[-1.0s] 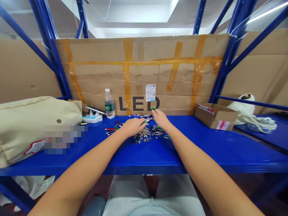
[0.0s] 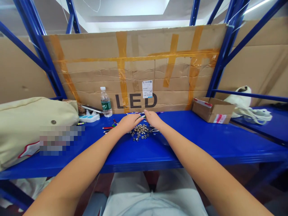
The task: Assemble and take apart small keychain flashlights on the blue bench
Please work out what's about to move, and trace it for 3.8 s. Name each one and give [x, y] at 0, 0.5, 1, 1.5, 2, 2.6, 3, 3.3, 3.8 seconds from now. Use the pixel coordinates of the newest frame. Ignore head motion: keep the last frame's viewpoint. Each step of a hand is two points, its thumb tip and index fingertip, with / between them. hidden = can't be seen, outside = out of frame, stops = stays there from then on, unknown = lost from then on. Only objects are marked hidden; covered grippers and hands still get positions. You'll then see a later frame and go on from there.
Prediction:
green keychain flashlight: [141, 117] [141, 116] [140, 116] [132, 118] [128, 121] hidden hidden hidden hidden
blue keychain flashlight: hidden hidden hidden hidden hidden [138, 112] [145, 108] [141, 111] [138, 112]
left hand: [143, 118]/[141, 121] [143, 114]/[141, 121] [141, 112]/[141, 123] [132, 121]/[135, 120] [126, 121]/[131, 120] [135, 115]/[135, 114] [142, 110]/[142, 109] [139, 112]/[141, 112] [135, 111]/[138, 113]
right hand: [144, 110]/[145, 119] [144, 108]/[145, 116] [143, 109]/[143, 115] [144, 116]/[146, 122] [144, 121]/[148, 124] [150, 110]/[151, 114] [147, 112]/[149, 106] [144, 114]/[143, 115] [141, 115]/[141, 118]

